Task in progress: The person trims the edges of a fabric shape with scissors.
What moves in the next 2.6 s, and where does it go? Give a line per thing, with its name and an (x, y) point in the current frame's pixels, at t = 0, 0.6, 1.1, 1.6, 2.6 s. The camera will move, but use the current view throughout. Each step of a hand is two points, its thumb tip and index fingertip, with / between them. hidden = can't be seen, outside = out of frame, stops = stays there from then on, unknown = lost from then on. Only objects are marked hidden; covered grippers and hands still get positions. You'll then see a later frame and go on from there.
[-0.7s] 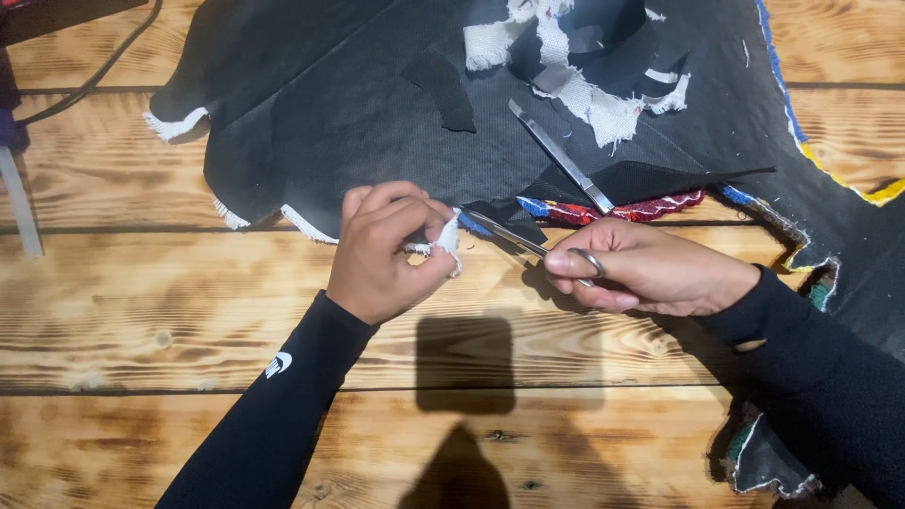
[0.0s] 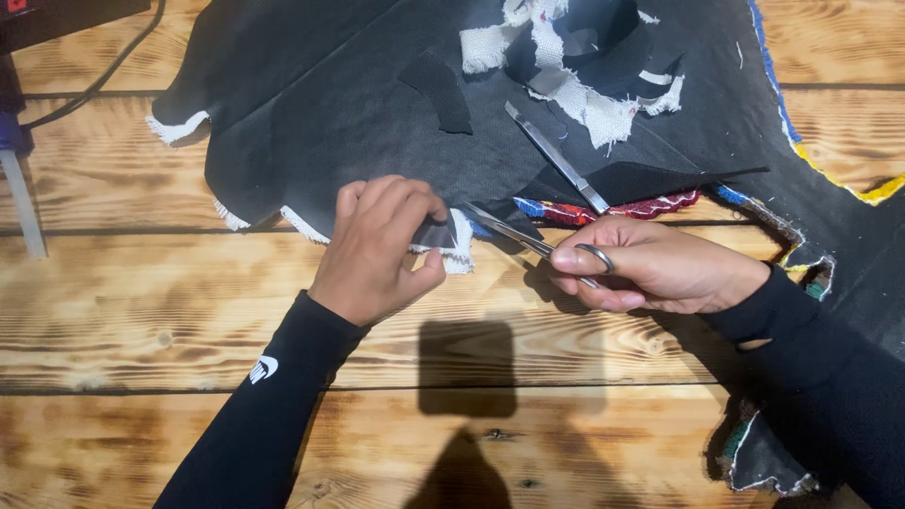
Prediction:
metal scissors: (537, 246) (499, 258) (488, 266) (481, 269) (449, 205)
left hand: (436, 253)/(436, 219) (429, 249)/(429, 203) (428, 238)/(427, 210) (435, 243)/(431, 210) (427, 223)/(419, 216)
right hand: (559, 255)/(579, 294) (508, 278)/(527, 317) (496, 292)/(523, 324) (485, 294)/(517, 331) (446, 233)/(469, 205)

